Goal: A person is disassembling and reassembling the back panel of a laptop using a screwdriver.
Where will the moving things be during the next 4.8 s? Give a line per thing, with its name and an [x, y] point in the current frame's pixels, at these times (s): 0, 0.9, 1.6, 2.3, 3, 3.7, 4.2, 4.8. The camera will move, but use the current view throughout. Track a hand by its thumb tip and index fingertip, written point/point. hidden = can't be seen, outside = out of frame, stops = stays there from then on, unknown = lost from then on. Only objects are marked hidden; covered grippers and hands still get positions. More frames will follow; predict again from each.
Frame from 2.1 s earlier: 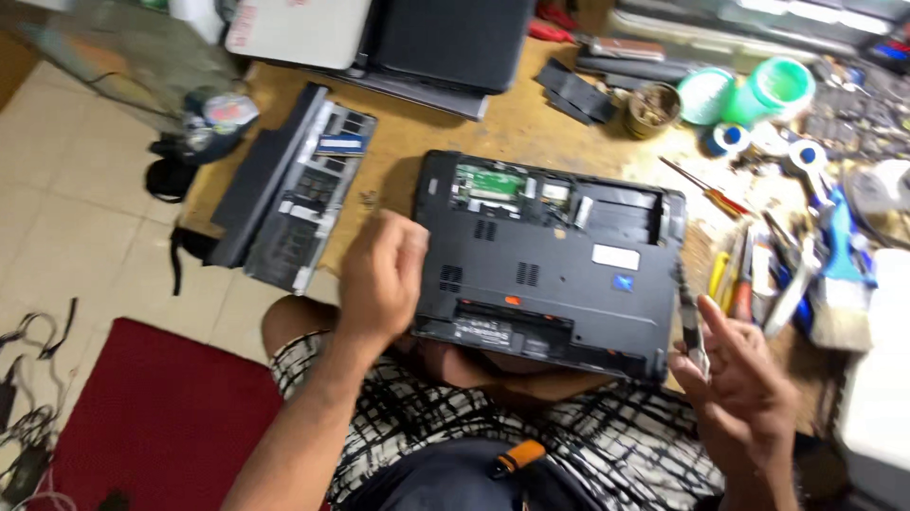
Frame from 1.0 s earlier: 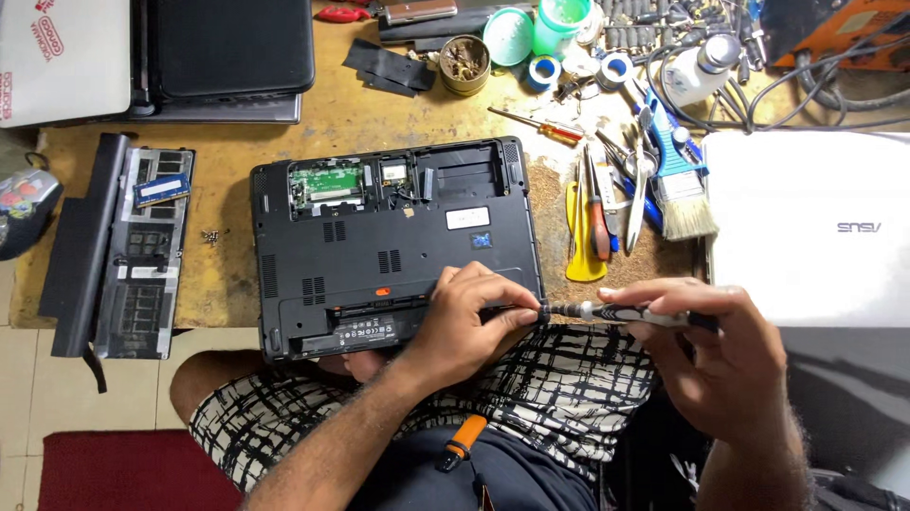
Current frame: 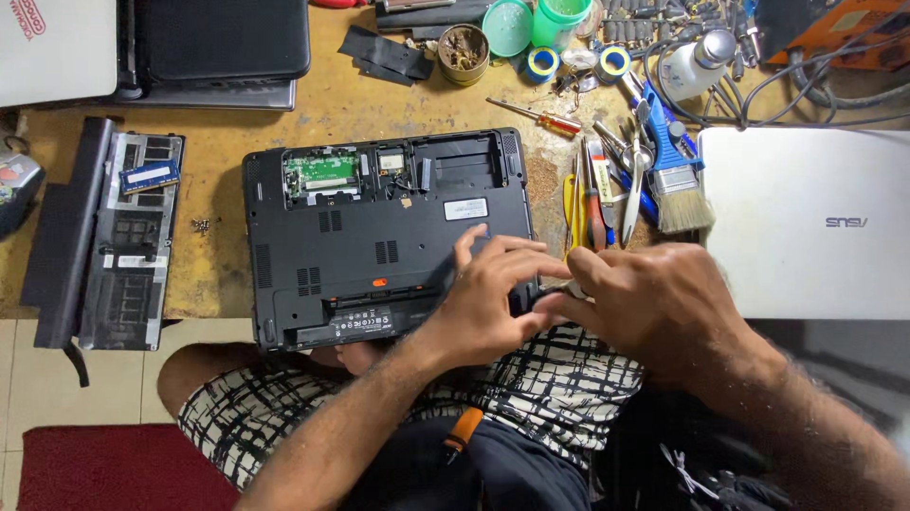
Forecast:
silver and black precision screwdriver: [576, 290] [559, 296] [552, 297] [581, 285] [602, 263] [636, 293] [616, 303] [573, 305]
tiny screw: hidden hidden hidden hidden hidden [529, 300] [550, 303] hidden
left hand: [558, 311]/[568, 281] [494, 322]/[510, 272] [425, 358]/[437, 373] [193, 254]/[190, 239] [194, 236]/[201, 241] [521, 305]/[522, 299] [540, 309]/[547, 300] [530, 313]/[549, 302]
right hand: [543, 304]/[584, 280] [558, 304]/[536, 271] [565, 303]/[532, 272] [577, 298]/[561, 271] [591, 289]/[600, 249] [633, 300]/[694, 278] [604, 312]/[632, 289] [586, 312]/[572, 302]

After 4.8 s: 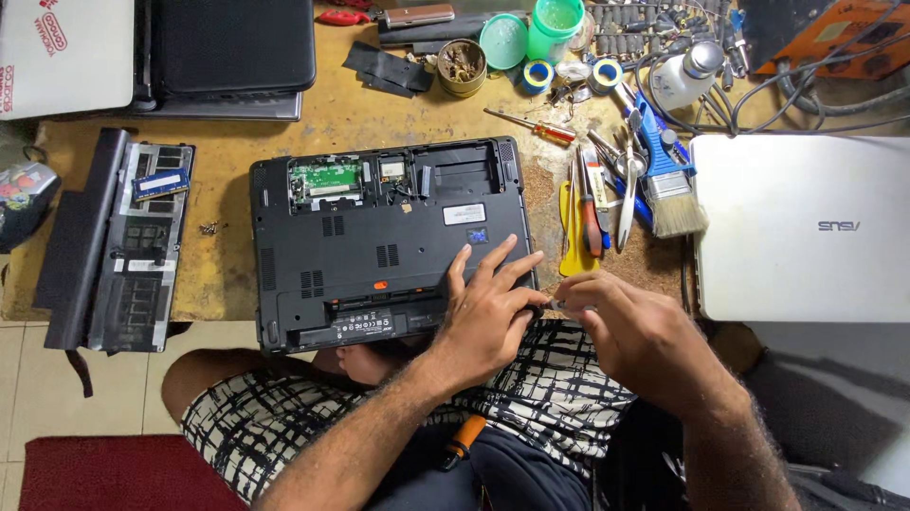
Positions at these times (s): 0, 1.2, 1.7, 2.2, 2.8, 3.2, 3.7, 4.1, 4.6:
silver and black precision screwdriver: [569, 305] hidden hidden hidden [585, 287] [495, 260] [496, 233] [515, 247] [521, 248]
left hand: [528, 316]/[547, 305] [558, 321]/[559, 292] [558, 318]/[556, 293] [550, 321]/[559, 270] [452, 312]/[451, 274] [306, 337]/[251, 302] [320, 359]/[292, 344] [318, 362]/[286, 342] [215, 254]/[218, 243]
right hand: [582, 312]/[568, 302] [565, 317]/[542, 296] [559, 308]/[538, 283] [550, 314]/[535, 286] [588, 299]/[580, 285] [512, 276]/[523, 270] [513, 245]/[515, 231] [534, 264]/[536, 248] [540, 263]/[543, 251]

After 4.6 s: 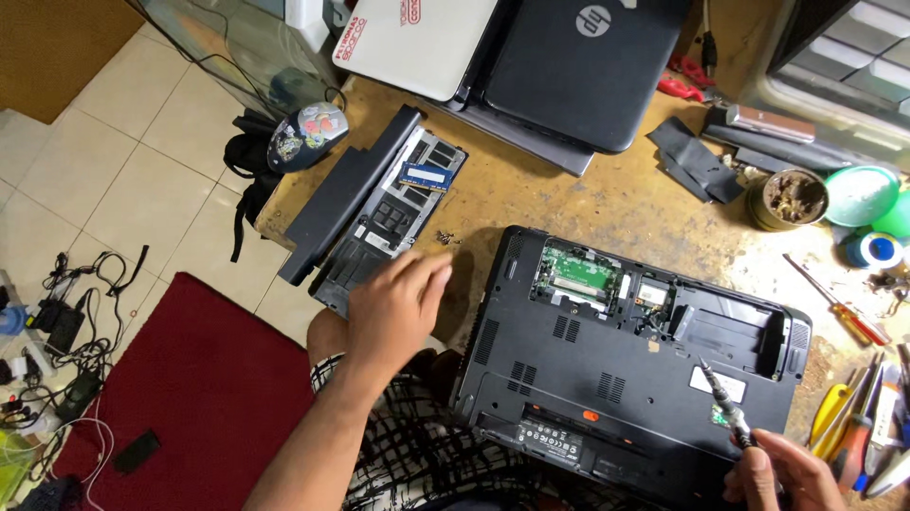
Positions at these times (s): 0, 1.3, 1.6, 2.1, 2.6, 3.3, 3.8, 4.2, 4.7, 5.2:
silver and black precision screwdriver: [732, 414] [699, 395] [637, 367] [638, 354] [615, 350] [609, 296] [580, 263] [543, 211] [518, 217] [527, 212]
tiny screw: hidden hidden [507, 303] [473, 294] [472, 302] [513, 292] [519, 276] hidden hidden hidden
left hand: [446, 273]/[450, 262] [500, 303]/[493, 316] [501, 311]/[505, 304] [457, 289]/[469, 291] [469, 304]/[468, 301] [502, 296]/[507, 285] [510, 281]/[513, 271] [506, 235]/[521, 235] [498, 242]/[518, 240] [542, 237]/[531, 209]
right hand: [754, 450]/[759, 434] [699, 419]/[731, 402] [638, 381]/[657, 376] [646, 358]/[685, 340] [626, 349]/[666, 322] [615, 297]/[659, 291] [572, 270]/[610, 253] [544, 215]/[554, 216] [523, 222]/[523, 216] [521, 224]/[540, 202]

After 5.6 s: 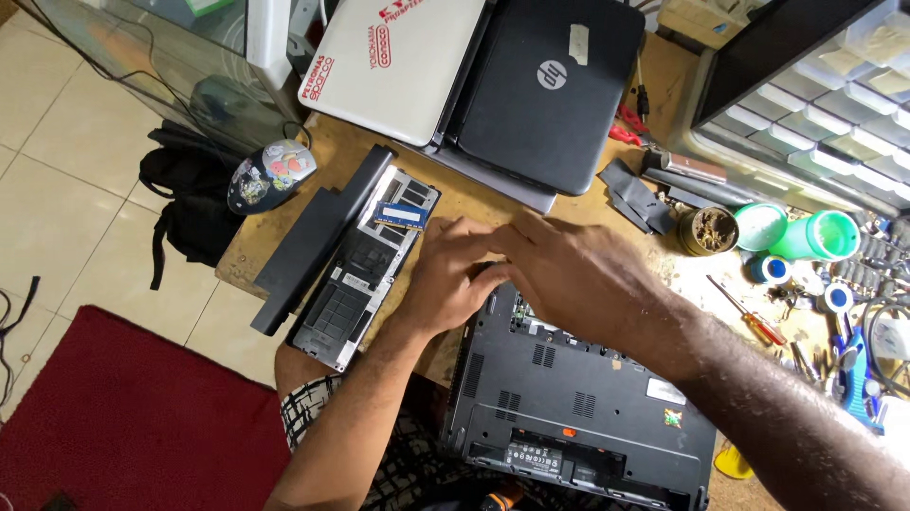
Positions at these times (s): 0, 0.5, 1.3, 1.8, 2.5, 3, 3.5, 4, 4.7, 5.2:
silver and black precision screwdriver: hidden hidden hidden hidden hidden [524, 264] [662, 297] [755, 405] [846, 440] [856, 349]
tiny screw: hidden hidden hidden hidden hidden hidden hidden hidden [726, 393] [744, 330]
left hand: [519, 264]/[500, 261] [503, 290]/[487, 251] [499, 325]/[488, 274] [500, 324]/[484, 271] [500, 322]/[485, 272] [440, 277]/[429, 267] [443, 266]/[436, 271] [642, 389]/[624, 392] [715, 390]/[721, 391] [737, 332]/[733, 334]
right hand: [518, 262]/[514, 255] [500, 260]/[498, 250] [501, 261]/[500, 252] [507, 260]/[506, 254] [506, 264]/[502, 258] [532, 271]/[529, 260] [650, 311]/[663, 290] [757, 414]/[787, 410] [827, 441]/[870, 446] [832, 353]/[847, 341]

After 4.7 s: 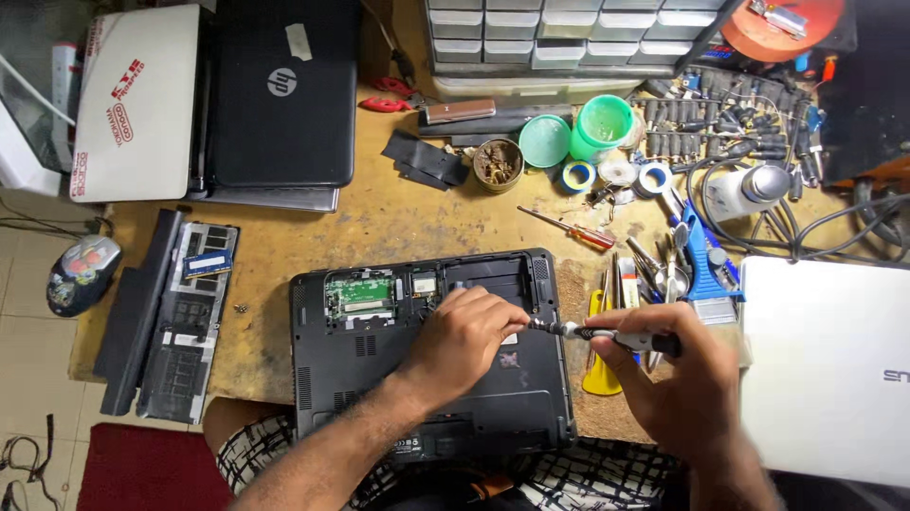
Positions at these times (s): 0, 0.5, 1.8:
silver and black precision screwdriver: [609, 336] [598, 241] hidden
tiny screw: [530, 324] [549, 252] hidden
left hand: [520, 325]/[523, 324] [541, 257]/[544, 260] [572, 259]/[546, 246]
right hand: [597, 343]/[626, 335] [577, 253]/[589, 236] [571, 245]/[553, 225]

